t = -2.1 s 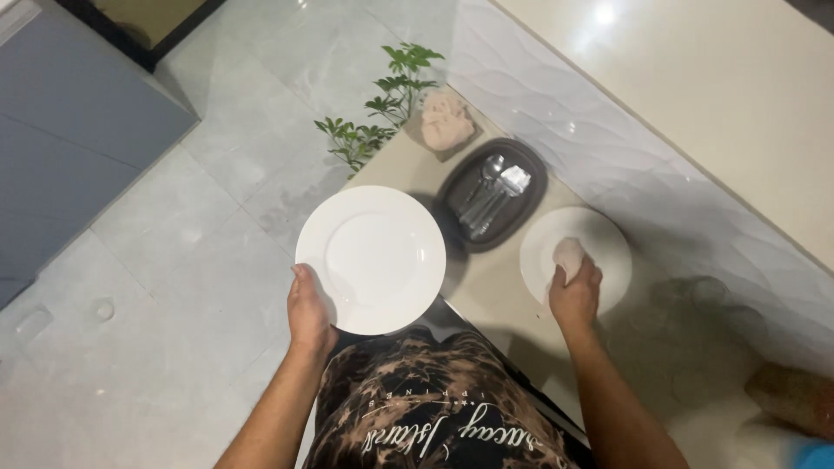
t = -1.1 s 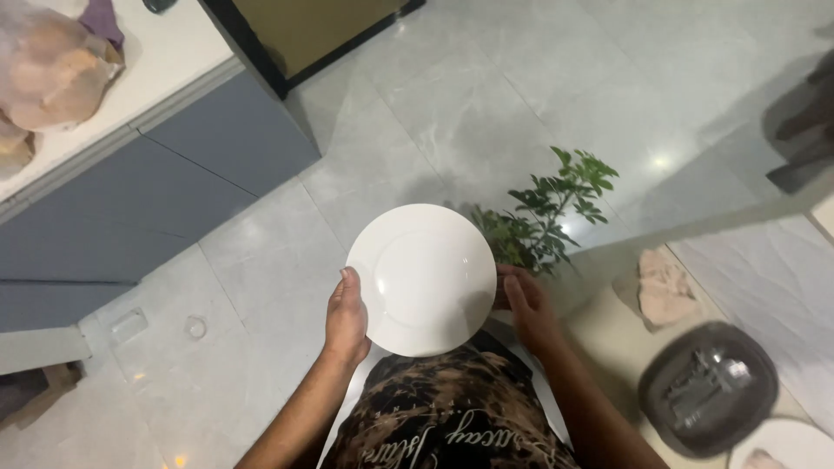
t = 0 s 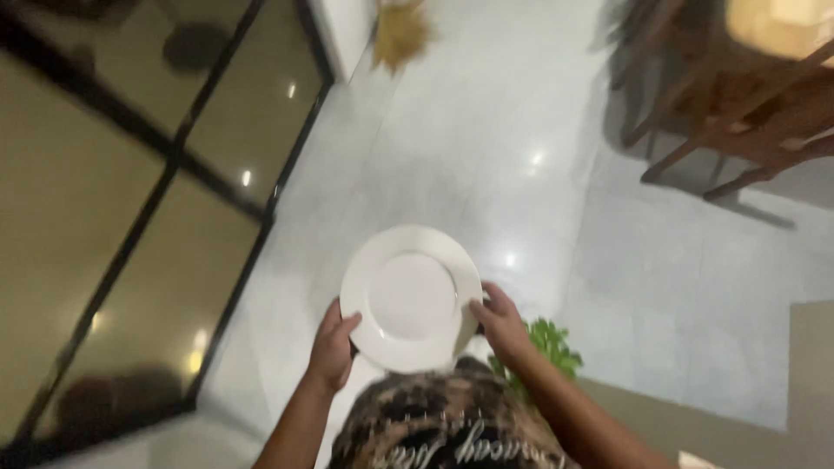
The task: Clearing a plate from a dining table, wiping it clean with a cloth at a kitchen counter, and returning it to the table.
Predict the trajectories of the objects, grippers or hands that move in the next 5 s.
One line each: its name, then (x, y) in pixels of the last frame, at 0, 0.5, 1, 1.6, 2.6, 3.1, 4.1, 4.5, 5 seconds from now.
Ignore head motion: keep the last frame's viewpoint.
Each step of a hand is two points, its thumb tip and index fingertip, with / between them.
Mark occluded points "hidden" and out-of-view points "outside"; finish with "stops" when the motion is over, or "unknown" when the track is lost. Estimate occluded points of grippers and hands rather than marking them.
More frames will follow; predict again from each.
white dinner plate: (410, 298) (507, 168) (647, 87) (825, 75) outside outside outside outside outside
left hand: (358, 313)/(358, 287) (457, 171)/(462, 159) (595, 84)/(594, 79) (777, 53)/(785, 60) outside outside outside outside outside
right hand: (471, 302)/(466, 286) (548, 206)/(546, 198) (673, 137)/(673, 135) (814, 148)/(815, 154) outside outside outside outside outside

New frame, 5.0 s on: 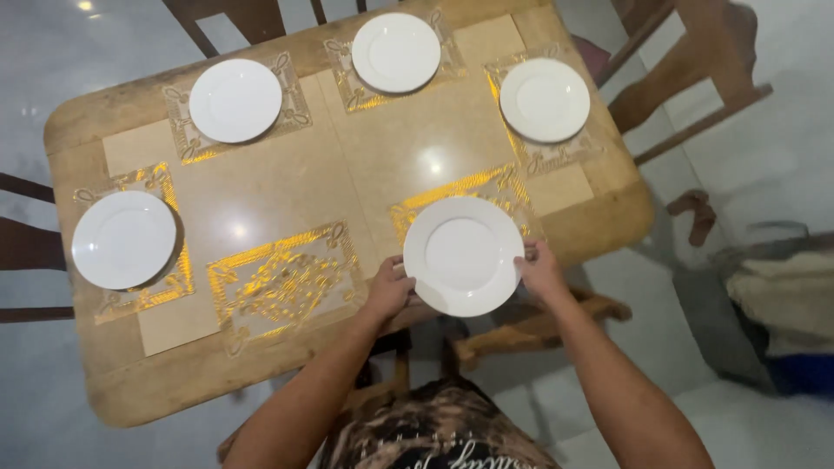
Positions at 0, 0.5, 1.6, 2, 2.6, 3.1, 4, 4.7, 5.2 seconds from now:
white dinner plate: (464, 255) (470, 235) (471, 229) (471, 229) (471, 229) hidden hidden hidden hidden
left hand: (415, 280)/(404, 258) (437, 263)/(422, 242) (436, 280)/(413, 249) (428, 294)/(413, 280) outside outside outside outside outside
right hand: (516, 257)/(523, 245) (510, 238)/(512, 227) (520, 259)/(523, 232) (526, 242)/(531, 229) (208, 447)/(202, 444) (24, 461)/(27, 460) outside outside outside

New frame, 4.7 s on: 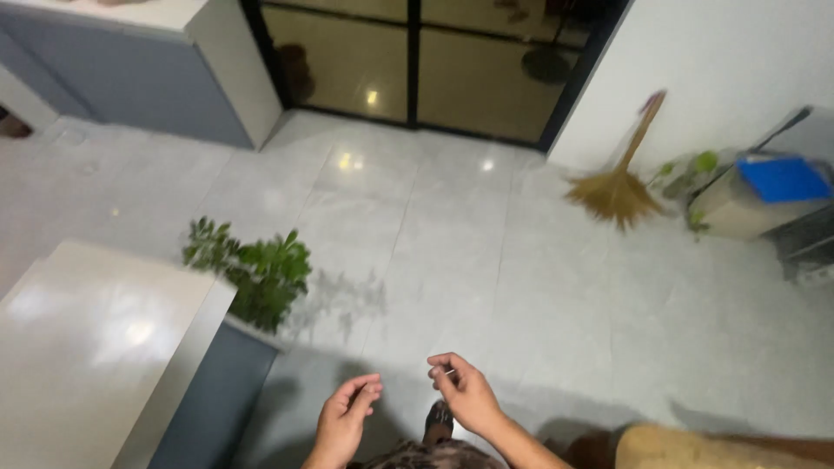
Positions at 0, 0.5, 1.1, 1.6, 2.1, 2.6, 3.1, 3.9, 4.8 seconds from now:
left hand: (371, 386)/(378, 378) (384, 210)/(390, 212) (275, 134)/(282, 136) (204, 149)/(206, 150) (63, 140)/(71, 150) outside outside outside/(4, 403) (4, 421)/(38, 412)
right hand: (435, 369)/(429, 366) (421, 224)/(416, 223) (321, 118)/(318, 125) (204, 98)/(204, 109) (72, 110)/(77, 122) outside outside outside outside

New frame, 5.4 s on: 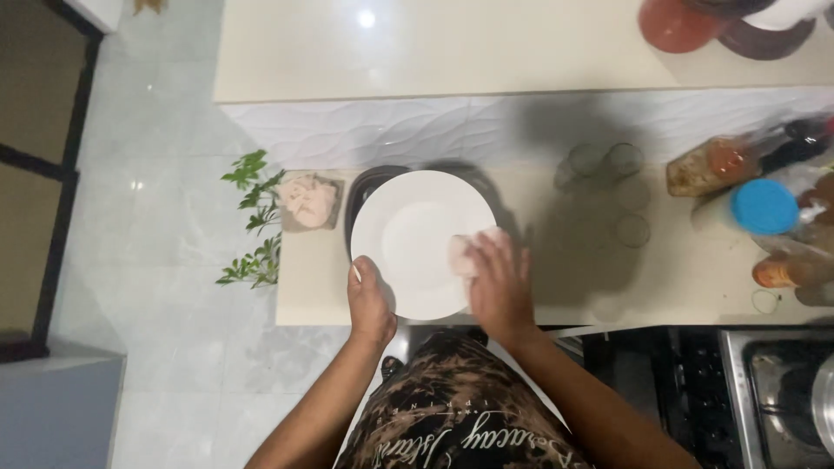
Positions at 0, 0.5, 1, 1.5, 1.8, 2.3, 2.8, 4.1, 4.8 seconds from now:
white dinner plate: (425, 244) (374, 297) (306, 303) (348, 325) (317, 345) (309, 331) (332, 349) (324, 344) (327, 353)
pale pink cloth: (474, 253) (382, 227) (359, 313) (312, 253) (300, 261) (405, 262) (276, 304) (381, 296) (339, 384)
left hand: (359, 255)/(363, 251) (303, 287)/(327, 274) (227, 309)/(268, 285) (278, 311)/(302, 307) (251, 315)/(282, 319) (234, 337)/(253, 330) (305, 333)/(302, 315) (239, 378)/(288, 350) (238, 386)/(289, 341)
right hand: (479, 279)/(467, 251) (361, 255)/(347, 213) (366, 331)/(343, 301) (293, 295)/(262, 276) (295, 278)/(280, 253) (386, 276)/(406, 261) (266, 312)/(257, 295) (387, 322)/(368, 282) (358, 417)/(312, 402)

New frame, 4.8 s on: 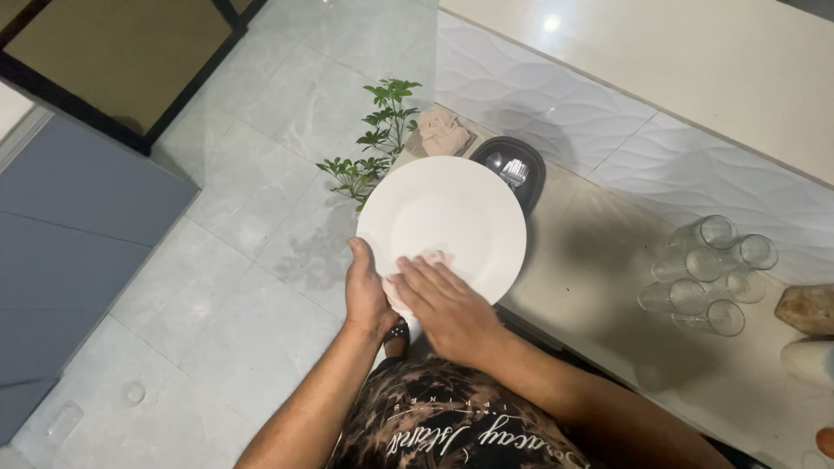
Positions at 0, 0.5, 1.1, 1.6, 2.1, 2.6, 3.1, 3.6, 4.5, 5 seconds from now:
white dinner plate: (442, 238) (467, 269) (416, 228) (455, 263) (432, 244) (436, 251) (457, 277) (425, 238) (465, 281) (430, 237)
pale pink cloth: (417, 278) (479, 191) (485, 218) (481, 192) (470, 171) (508, 218) (385, 229) (486, 216) (391, 236) (488, 209)
left hand: (351, 226)/(398, 221) (385, 244)/(415, 266) (335, 229)/(372, 242) (394, 250)/(402, 277) (401, 239)/(393, 237) (366, 238)/(373, 232) (426, 261)/(424, 242) (382, 230)/(383, 235) (435, 264)/(432, 227) (387, 234)/(384, 231)
right hand: (414, 314)/(390, 278) (469, 213)/(467, 168) (470, 237)/(502, 206) (473, 210)/(487, 179) (463, 191)/(485, 175) (491, 221)/(506, 215) (383, 241)/(402, 216) (480, 233)/(508, 207) (397, 246)/(413, 225) (480, 224)/(506, 204)

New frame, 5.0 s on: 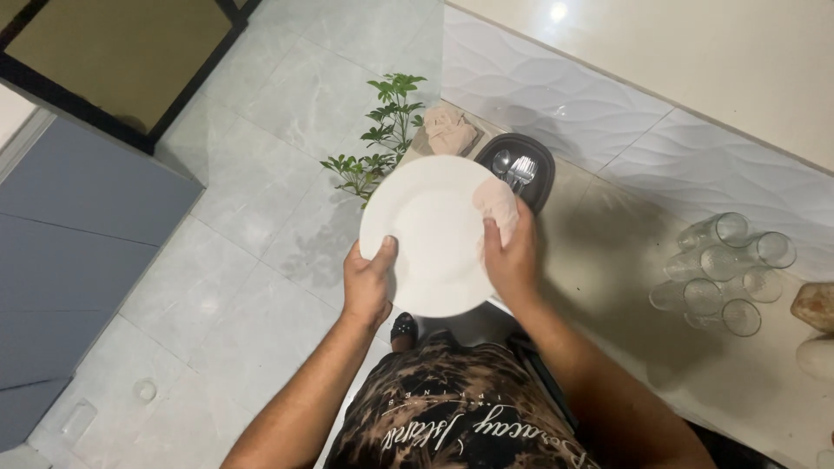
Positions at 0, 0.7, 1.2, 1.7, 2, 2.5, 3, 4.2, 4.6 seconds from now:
white dinner plate: (438, 236) (462, 274) (433, 241) (443, 276) (471, 280) (445, 252) (449, 254) (454, 256) (426, 242)
pale pink cloth: (496, 206) (466, 198) (491, 194) (503, 231) (424, 219) (456, 270) (453, 200) (419, 231) (477, 249)
left hand: (394, 234)/(391, 230) (433, 259)/(427, 238) (395, 239)/(388, 226) (400, 234)/(406, 230) (400, 232)/(423, 244) (361, 231)/(388, 239) (369, 226)/(400, 237) (373, 237)/(401, 236) (349, 239)/(372, 230)
right hand: (489, 221)/(515, 200) (461, 217)/(483, 200) (484, 207)/(505, 197) (488, 232)/(502, 228) (421, 235)/(418, 196) (459, 309)/(438, 271) (438, 225)/(444, 177) (394, 267)/(388, 225) (468, 273)/(476, 232)

